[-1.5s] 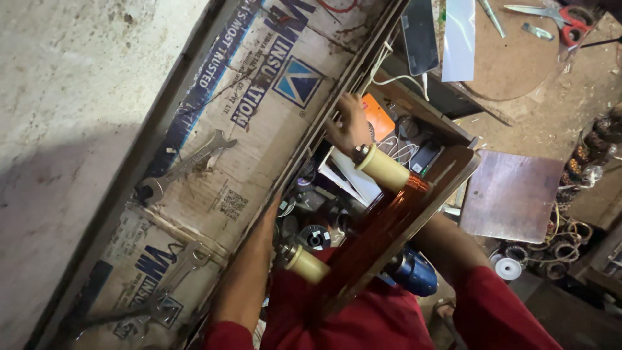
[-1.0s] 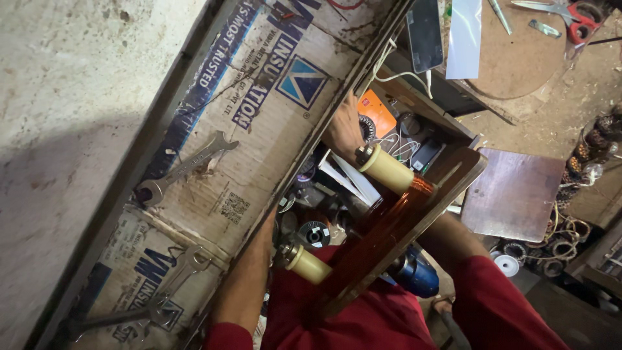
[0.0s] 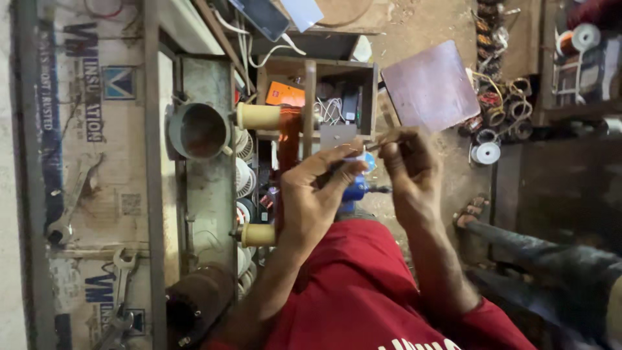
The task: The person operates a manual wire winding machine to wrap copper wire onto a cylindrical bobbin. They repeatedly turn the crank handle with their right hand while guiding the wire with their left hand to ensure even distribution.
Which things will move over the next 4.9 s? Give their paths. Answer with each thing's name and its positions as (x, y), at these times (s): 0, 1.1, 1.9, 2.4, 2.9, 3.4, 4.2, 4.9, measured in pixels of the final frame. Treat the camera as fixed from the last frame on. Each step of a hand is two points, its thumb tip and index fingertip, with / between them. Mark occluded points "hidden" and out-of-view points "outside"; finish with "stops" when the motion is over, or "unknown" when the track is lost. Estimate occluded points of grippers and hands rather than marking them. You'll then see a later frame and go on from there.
short piece of tie wire: (373, 146) (354, 185) (324, 202) (318, 189) (315, 187) (318, 184) (299, 197) (302, 181)
left hand: (359, 169)/(355, 148) (338, 184)/(331, 167) (291, 192)/(295, 185) (300, 180)/(287, 157) (297, 179)/(290, 160) (298, 178)/(298, 165) (297, 187)/(305, 184) (295, 185)/(293, 176)
right hand: (385, 146)/(386, 143) (367, 191)/(369, 188) (349, 201)/(350, 196) (338, 198)/(340, 195) (333, 197)/(336, 191) (339, 194)/(341, 189) (304, 204)/(312, 203) (313, 190)/(312, 182)

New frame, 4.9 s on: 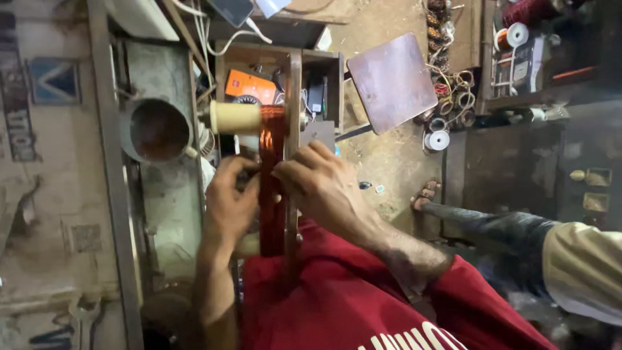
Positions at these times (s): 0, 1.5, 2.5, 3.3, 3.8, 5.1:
wooden winding frame with two cream bobbins and copper coil: (277, 177) (277, 177) (277, 177) (249, 180) (263, 167) (265, 128)
short piece of tie wire: (268, 172) (254, 175) (269, 166) hidden hidden hidden
left hand: (260, 177)/(257, 168) (247, 175)/(252, 170) (264, 173)/(256, 165) (269, 244)/(277, 246) (276, 256)/(283, 252) (240, 300)/(246, 296)
right hand: (281, 180)/(280, 171) (261, 167)/(250, 147) (276, 165)/(274, 155) (231, 118)/(231, 110) (255, 124)/(250, 101) (314, 168)/(334, 142)

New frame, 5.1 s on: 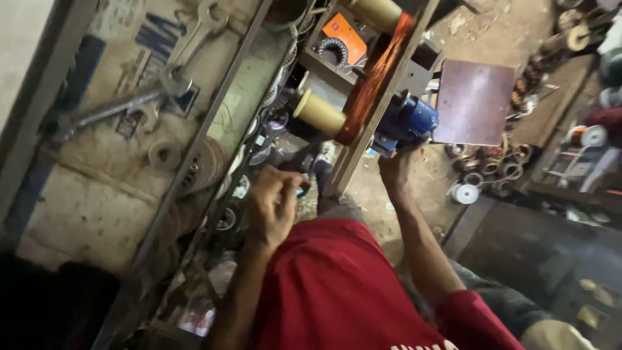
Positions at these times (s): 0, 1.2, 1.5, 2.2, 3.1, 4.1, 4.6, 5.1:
wooden winding frame with two cream bobbins and copper coil: (377, 80) (373, 102) (387, 111) (387, 87) (387, 88) (385, 85) (377, 75) (376, 99)
dark metal crank handle: (418, 142) (450, 150) (451, 131) (458, 165) (463, 153) (474, 119) (404, 172) (433, 122)
left hand: (299, 179)/(300, 182) (279, 202)/(275, 217) (279, 202)/(276, 216) (280, 194)/(278, 207) (285, 177)/(282, 191) (289, 183)/(285, 196) (284, 179)/(289, 192) (282, 183)/(281, 200)
right hand: (383, 143)/(421, 131) (482, 123)/(490, 109) (465, 84)/(461, 102) (498, 139)/(484, 136) (514, 122)/(504, 122) (516, 92)/(516, 92) (422, 155)/(426, 153) (450, 93)/(452, 95)

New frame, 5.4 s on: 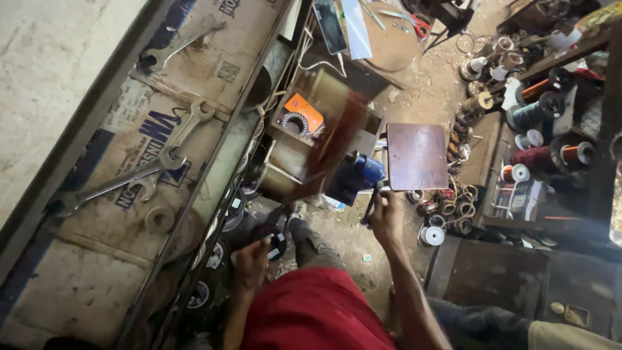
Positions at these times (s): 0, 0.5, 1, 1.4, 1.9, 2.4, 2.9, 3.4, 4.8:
wooden winding frame with two cream bobbins and copper coil: (335, 141) (339, 155) (338, 138) (328, 146) (339, 147) (328, 146) (333, 150) (339, 141) (336, 154)
dark metal crank handle: (368, 218) (397, 166) (395, 214) (380, 170) (402, 201) (372, 197) (412, 168) (370, 218) (399, 165)
left hand: (266, 239)/(265, 259) (266, 241)/(263, 261) (271, 240)/(271, 255) (260, 250)/(261, 264) (269, 238)/(267, 255) (261, 242)/(263, 256) (265, 241)/(269, 253) (270, 240)/(270, 257) (265, 243)/(270, 255)
right hand: (376, 202)/(377, 199) (411, 137)/(410, 141) (414, 183)/(415, 182) (390, 139)/(391, 144) (429, 167)/(426, 165) (366, 185)/(368, 181) (436, 140)/(435, 139) (380, 201)/(377, 201) (400, 143)/(393, 150)

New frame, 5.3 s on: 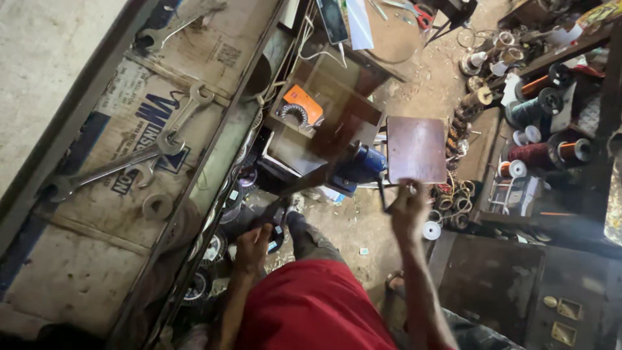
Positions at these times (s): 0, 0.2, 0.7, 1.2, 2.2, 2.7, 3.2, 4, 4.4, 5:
dark metal crank handle: (386, 207) (416, 162) (364, 197) (414, 150) (399, 150) (378, 216) (392, 156) (419, 163) (393, 158) (395, 205)
right hand: (403, 185)/(403, 181) (447, 136)/(446, 137) (374, 178)/(371, 176) (438, 125)/(443, 126) (420, 120)/(421, 122) (390, 196)/(392, 188) (402, 132)/(402, 132) (438, 127)/(433, 130) (404, 131)/(405, 128) (429, 165)/(426, 162)

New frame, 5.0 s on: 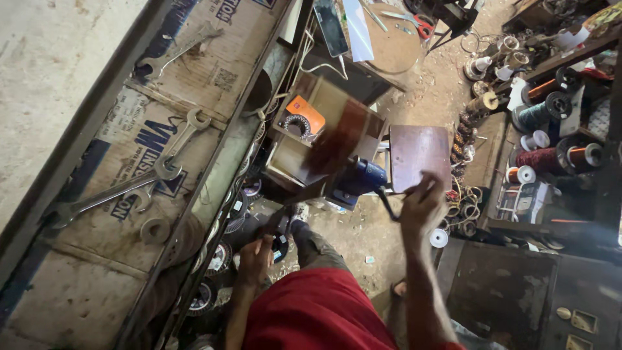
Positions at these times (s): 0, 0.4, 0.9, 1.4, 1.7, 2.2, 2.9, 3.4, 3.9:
dark metal crank handle: (394, 216) (408, 160) (367, 207) (408, 212) (410, 164) hidden hidden hidden hidden
left hand: (268, 236)/(267, 258) (269, 237)/(268, 258) (270, 238)/(269, 257) (269, 237)/(270, 257) (269, 236)/(267, 257) (272, 229)/(270, 250) (276, 207)/(272, 221) (276, 202)/(269, 214) (245, 83)/(234, 77)
right hand: (426, 176)/(423, 173) (445, 124)/(443, 123) (388, 181)/(391, 175) (354, 203)/(362, 182) (346, 173)/(350, 153) (335, 170)/(346, 161) (331, 172)/(339, 170) (351, 179)/(346, 151) (290, 70)/(285, 63)

